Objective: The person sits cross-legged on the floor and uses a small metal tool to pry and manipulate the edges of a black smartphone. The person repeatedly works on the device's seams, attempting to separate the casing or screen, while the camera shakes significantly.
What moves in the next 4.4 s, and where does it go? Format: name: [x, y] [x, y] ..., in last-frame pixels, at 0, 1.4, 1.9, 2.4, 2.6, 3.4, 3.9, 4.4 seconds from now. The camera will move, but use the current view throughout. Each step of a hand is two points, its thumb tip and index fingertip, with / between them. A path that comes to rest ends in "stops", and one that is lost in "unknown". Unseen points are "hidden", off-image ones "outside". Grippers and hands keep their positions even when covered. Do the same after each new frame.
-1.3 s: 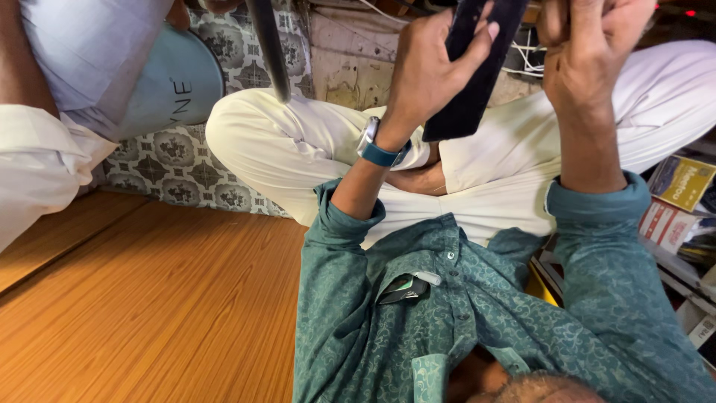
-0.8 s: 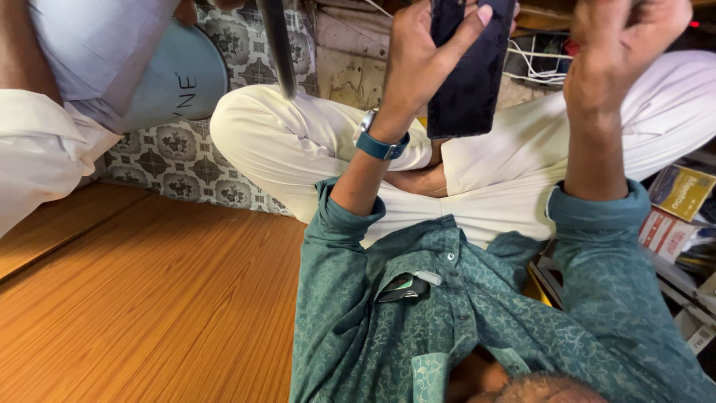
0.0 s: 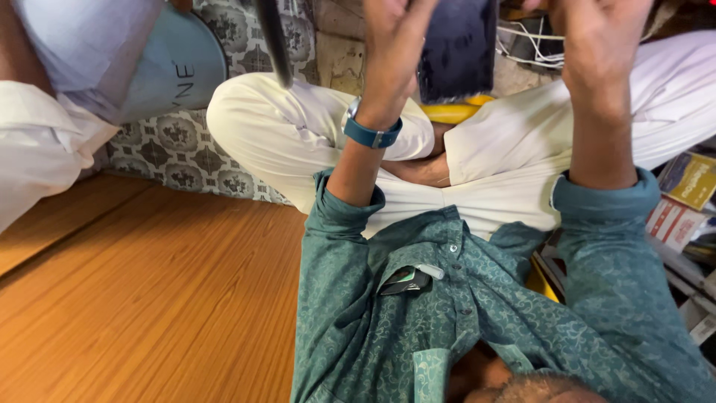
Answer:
black smartphone back panel: [459, 43] hidden hidden hidden [462, 3] [461, 2] [479, 3] outside
small metal tweezers: hidden [435, 117] [431, 103] [412, 101] [397, 81] [393, 77] [476, 47] [575, 11]
right hand: outside/[553, 2] [417, 137]/[416, 105] [418, 115]/[421, 92] [403, 113]/[400, 96] [408, 102]/[405, 93] [406, 103]/[400, 89] [480, 95]/[472, 82] [524, 4]/outside

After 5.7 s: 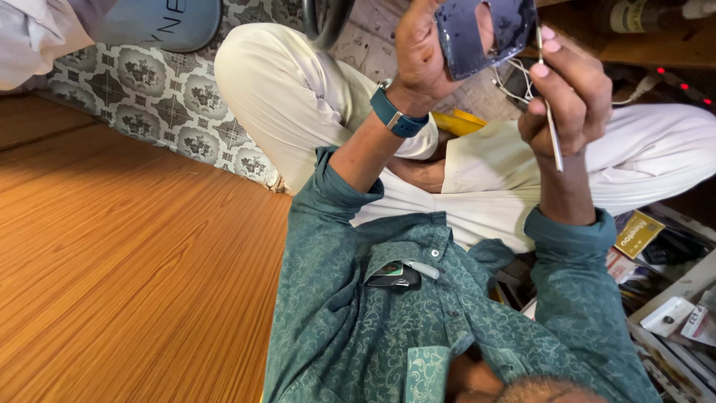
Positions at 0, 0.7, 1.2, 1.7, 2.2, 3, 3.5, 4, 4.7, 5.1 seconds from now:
black smartphone back panel: [488, 31] [496, 26] [510, 31] [529, 51] [510, 28] [509, 39] [505, 31] [507, 29] [488, 27] [489, 24]
small metal tweezers: [548, 101] [599, 75] [647, 87] [656, 100] [492, 63] [561, 48] [479, 69] [476, 63] [464, 46] [468, 46]
left hand: outside outside [431, 64]/[543, 18] outside outside/[498, 14] outside/[520, 2] outside/[490, 5] [434, 1]/[472, 9] [429, 7]/[456, 14] [431, 3]/[460, 10]
right hand: [534, 98]/[542, 64] [582, 72]/[595, 41] [597, 45]/[671, 15] [662, 40]/[694, 24] [484, 89]/[500, 68] [534, 59]/[555, 35] [470, 104]/[484, 77] [464, 93]/[475, 72] [453, 94]/[465, 56] [454, 96]/[468, 54]

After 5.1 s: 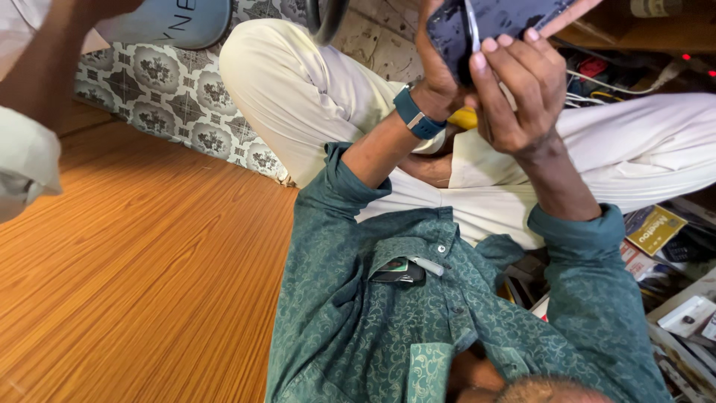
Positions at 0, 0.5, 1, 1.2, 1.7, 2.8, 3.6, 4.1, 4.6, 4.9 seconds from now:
right hand: [460, 97]/[475, 54] [456, 91]/[467, 51] [448, 88]/[464, 46] [460, 96]/[473, 55] [452, 89]/[470, 50] [452, 92]/[466, 48] [467, 103]/[478, 55] [455, 89]/[470, 45] [456, 83]/[470, 41] [467, 85]/[481, 40]

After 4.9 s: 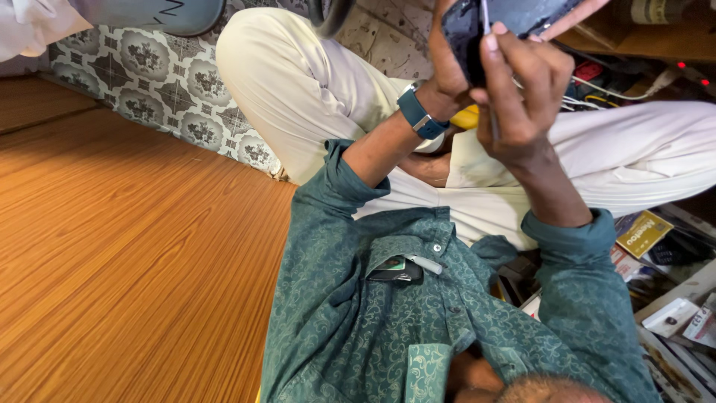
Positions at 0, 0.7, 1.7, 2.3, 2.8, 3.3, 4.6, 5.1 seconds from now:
black smartphone back panel: [506, 18] [524, 17] [536, 19] [525, 30] [529, 33] [519, 34] [520, 35] [525, 46]
small metal tweezers: [487, 31] [500, 28] [503, 35] [572, 36] [656, 164] [630, 75] [709, 109] [644, 76]
left hand: [452, 2]/[477, 12] outside/[502, 21] outside/[495, 12] outside outside outside outside outside
right hand: [475, 83]/[491, 37] [491, 58]/[499, 30] [486, 68]/[499, 39] [554, 83]/[565, 41] [641, 130]/[651, 94] [656, 20]/outside outside [627, 84]/[683, 24]

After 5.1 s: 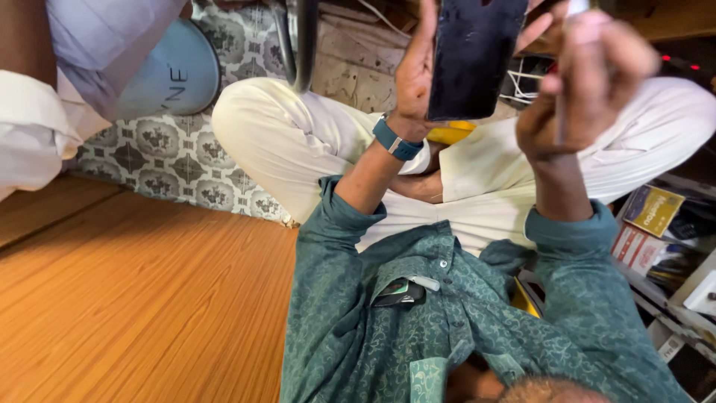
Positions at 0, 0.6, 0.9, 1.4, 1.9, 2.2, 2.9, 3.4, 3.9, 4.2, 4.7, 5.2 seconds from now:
black smartphone back panel: [473, 56] [472, 56] [470, 58] [470, 60] [468, 60] [468, 60] [468, 57] [478, 59] [496, 60] [495, 63] [497, 68] [492, 62]
small metal tweezers: [566, 67] [502, 16] [490, 11] [488, 19] [482, 15] hidden hidden hidden hidden [653, 68] [586, 43] [532, 23]
left hand: outside [439, 31]/[468, 16] [438, 24]/[468, 17] [434, 13]/outside [437, 16]/[470, 8] [438, 14]/[475, 10] [439, 15]/[475, 8] [455, 19]/[487, 12] [456, 15]/[510, 7] [462, 17]/[520, 3] [459, 15]/[522, 8] [477, 35]/[506, 19]
right hand: [553, 77]/[585, 18] [488, 43]/[496, 19] [482, 45]/[490, 17] [480, 58]/[489, 26] [480, 48]/[483, 23] [480, 43]/[485, 13] [479, 50]/[485, 15] [485, 42]/[494, 6] [556, 73]/[592, 14] [637, 143]/[677, 54] [675, 71]/[665, 42] [533, 2]/[546, 2]

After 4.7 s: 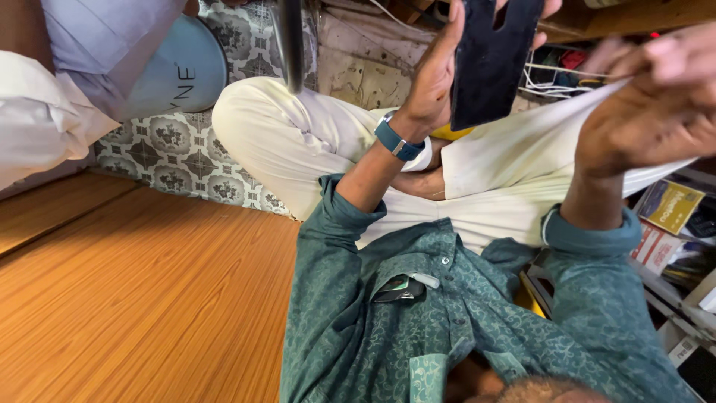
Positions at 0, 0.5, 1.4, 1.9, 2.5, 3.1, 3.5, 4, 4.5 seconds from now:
black smartphone back panel: [492, 60] [492, 54] [477, 57] [467, 59] [463, 61] [496, 63] [464, 64] stops
small metal tweezers: [576, 31] [522, 12] [632, 85] [494, 79] [476, 75] [479, 73] [481, 71] [479, 77] [494, 72]
left hand: [450, 8]/outside [474, 27]/[505, 8] [438, 8]/outside [450, 30]/[467, 3] [447, 17]/[473, 0] [475, 31]/outside [445, 11]/[482, 9] [445, 10]/[479, 2] [457, 25]/outside
right hand: [674, 56]/[663, 26] outside [611, 17]/outside [484, 33]/[473, 13] [468, 29]/[460, 5] unknown

